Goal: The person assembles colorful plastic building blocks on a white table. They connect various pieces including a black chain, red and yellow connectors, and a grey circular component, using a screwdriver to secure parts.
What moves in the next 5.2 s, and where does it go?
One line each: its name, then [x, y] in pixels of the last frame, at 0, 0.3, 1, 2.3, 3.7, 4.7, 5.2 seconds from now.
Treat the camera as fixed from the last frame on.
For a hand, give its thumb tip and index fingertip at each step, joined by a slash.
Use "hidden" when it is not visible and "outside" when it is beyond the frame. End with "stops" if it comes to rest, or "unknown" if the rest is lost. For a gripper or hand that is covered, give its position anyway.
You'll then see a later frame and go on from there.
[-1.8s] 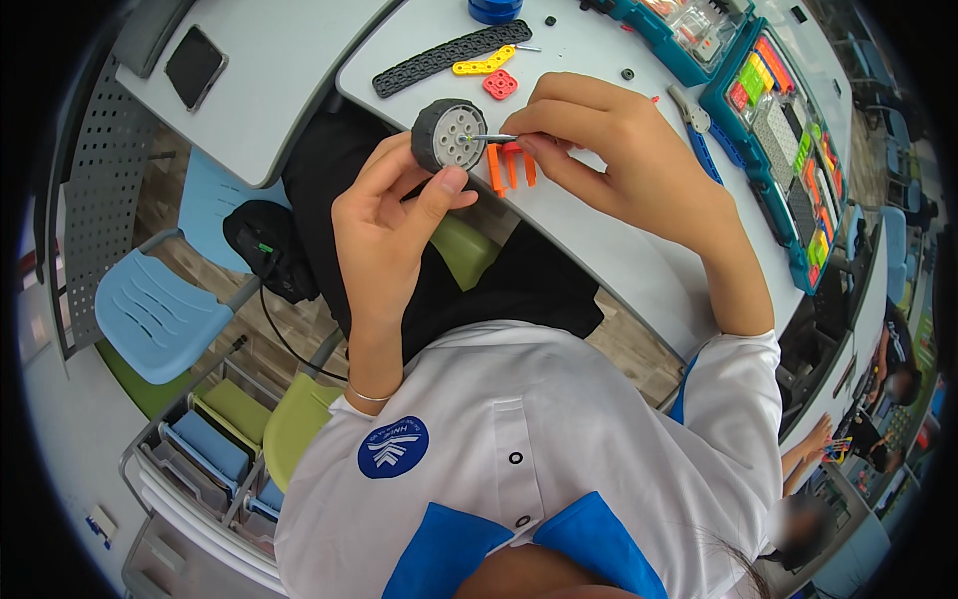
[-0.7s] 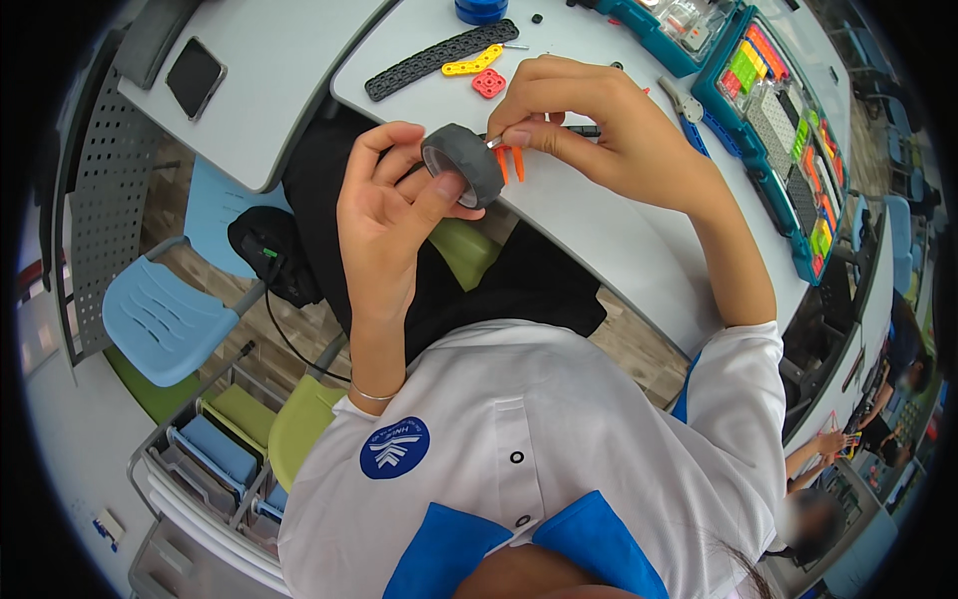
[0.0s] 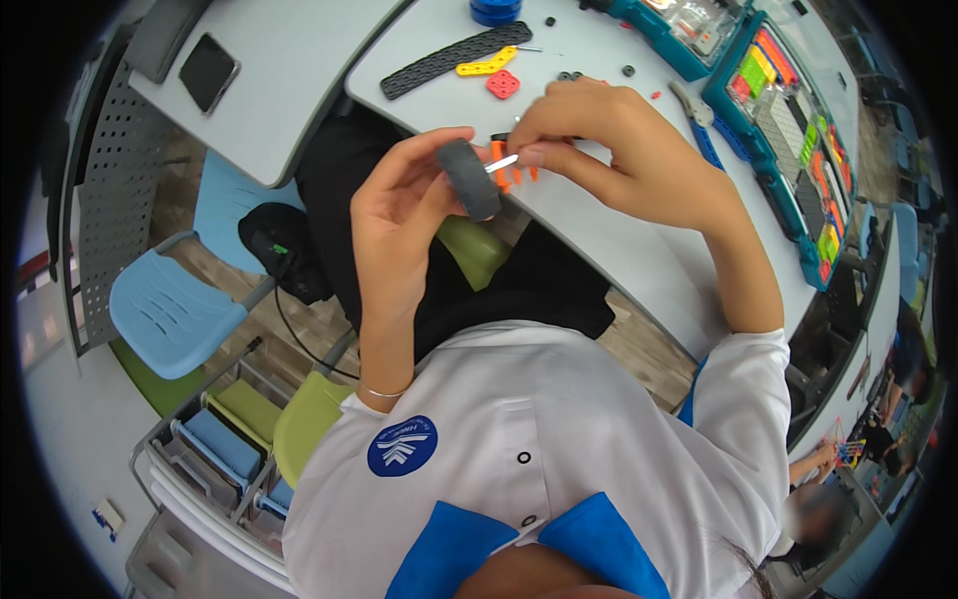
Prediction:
grey wheel with black tire: [469, 178] [466, 191] [452, 104] [510, 56] [493, 66] [478, 79] [499, 99]
metal axle rod: [503, 163] [505, 177] [621, 52] [647, 36] [525, 44] [523, 77] [537, 82]
small dark spacer ring: [578, 100] [578, 100] [578, 100] [591, 45] [573, 51] [553, 77] [516, 92]
left hand: [462, 176]/[457, 130] [467, 182]/[470, 139] [490, 99]/[488, 61] [572, 52]/[582, 40] [558, 44]/[552, 44] [448, 15]/[514, 44] [464, 37]/[522, 66]
right hand: [528, 156]/[529, 157] [544, 173]/[539, 175] [658, 60]/[662, 57] [639, 52]/[625, 28] [588, 61]/[581, 54] [574, 89]/[576, 76] [572, 80]/[566, 69]

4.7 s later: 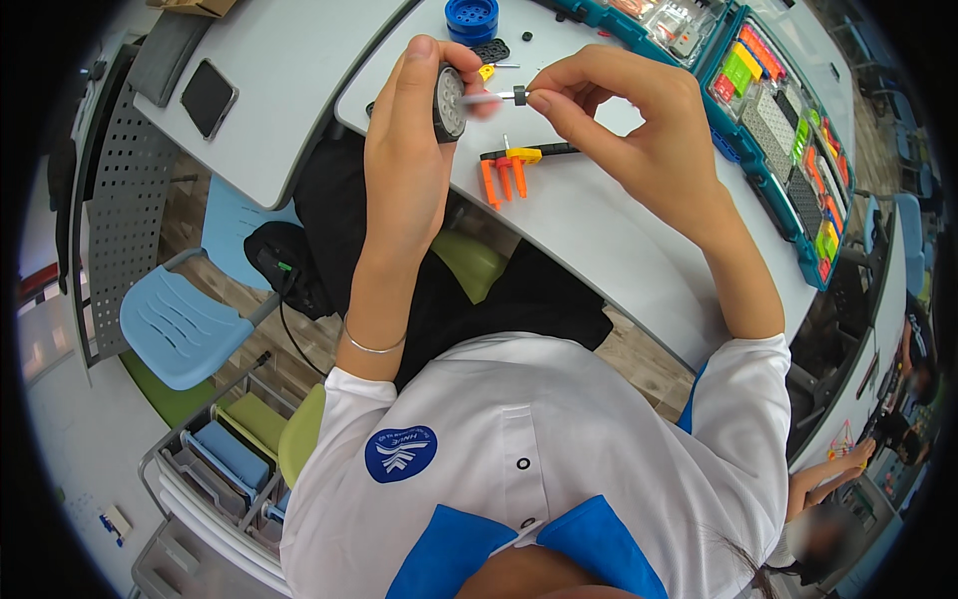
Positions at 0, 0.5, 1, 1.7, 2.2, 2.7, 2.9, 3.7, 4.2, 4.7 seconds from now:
grey wheel with black tire: [448, 103] [472, 120] [476, 123] [501, 72] [478, 78] [487, 90] [493, 105] [485, 103] [444, 133] [457, 142]
metal axle rod: [493, 97] [505, 102] [493, 89] [476, 71] [506, 78] [453, 73] [462, 74] [462, 92] [461, 103] [493, 126]
small dark spacer ring: [519, 96] [484, 114] [490, 118] [498, 95] [503, 78] [508, 101] [506, 119] [485, 123] [434, 152] hidden
small dark spacer ring: [557, 90] [557, 90] [557, 90] [557, 90] [557, 90] [557, 90] [557, 90] [557, 90] [559, 91] [515, 112]
left hand: [414, 45]/[481, 66] [435, 63]/[493, 86] [432, 67]/[489, 90] [480, 87]/[466, 61] [444, 75]/[448, 65] [458, 80]/[466, 60] [464, 84]/[479, 56] [484, 136]/[477, 86] [429, 168]/[448, 98] [405, 145]/[488, 88]
right hand: [542, 106]/[544, 92] [537, 97]/[533, 86] [525, 112]/[513, 105] [545, 70]/[510, 88] [541, 72]/[508, 67] [524, 115]/[498, 47] [514, 140]/[496, 66] [587, 56]/[564, 40] [559, 100]/[563, 85] [529, 123]/[516, 100]

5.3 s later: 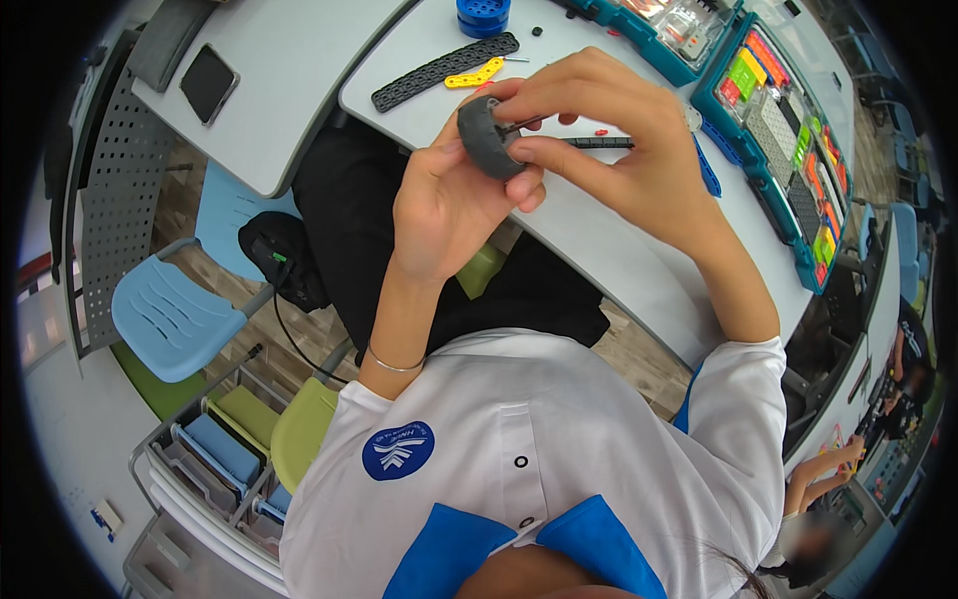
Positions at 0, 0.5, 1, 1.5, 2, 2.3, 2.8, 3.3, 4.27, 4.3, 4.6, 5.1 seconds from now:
grey wheel with black tire: [489, 138] [470, 140] [464, 140] [513, 139] [429, 120] [434, 122] [448, 131] [487, 142] [494, 151] [504, 142] [529, 116] [583, 60]
metal axle rod: [524, 123] [507, 129] [497, 131] [552, 126] [463, 103] [468, 105] [485, 118] [537, 132] [569, 148] [569, 148] hidden hidden
small dark spacer ring: hidden hidden hidden [496, 145] [412, 134] [417, 134] hidden hidden hidden hidden hidden [583, 56]
small dark spacer ring: [504, 130] [475, 138] [466, 139] [535, 86] [587, 53] [588, 65] [588, 65] [588, 65] [588, 65] [588, 65] hidden hidden
small red gear: [584, 100] [584, 100] [584, 100] [584, 100] [584, 100] [584, 100] [559, 84] [525, 130] [539, 142] [534, 134] [556, 102] hidden
left hand: [437, 135]/[513, 83] [420, 144]/[505, 86] [416, 142]/[502, 85] [485, 138]/[519, 79] [400, 130]/[445, 69] [405, 128]/[450, 73] [409, 132]/[480, 81] [439, 137]/[519, 113] [451, 144]/[537, 96] [454, 139]/[536, 90] [499, 124]/[504, 113] [313, 69]/[311, 61]
right hand: [526, 143]/[519, 116] [630, 81]/[624, 61] [593, 102]/[586, 87] [533, 159]/[516, 129] [592, 62]/[592, 48] [595, 73]/[591, 59] [571, 103]/[563, 81] [528, 149]/[521, 121] [539, 161]/[538, 124] [536, 157]/[536, 122] [551, 124]/[552, 86] [601, 73]/[574, 31]

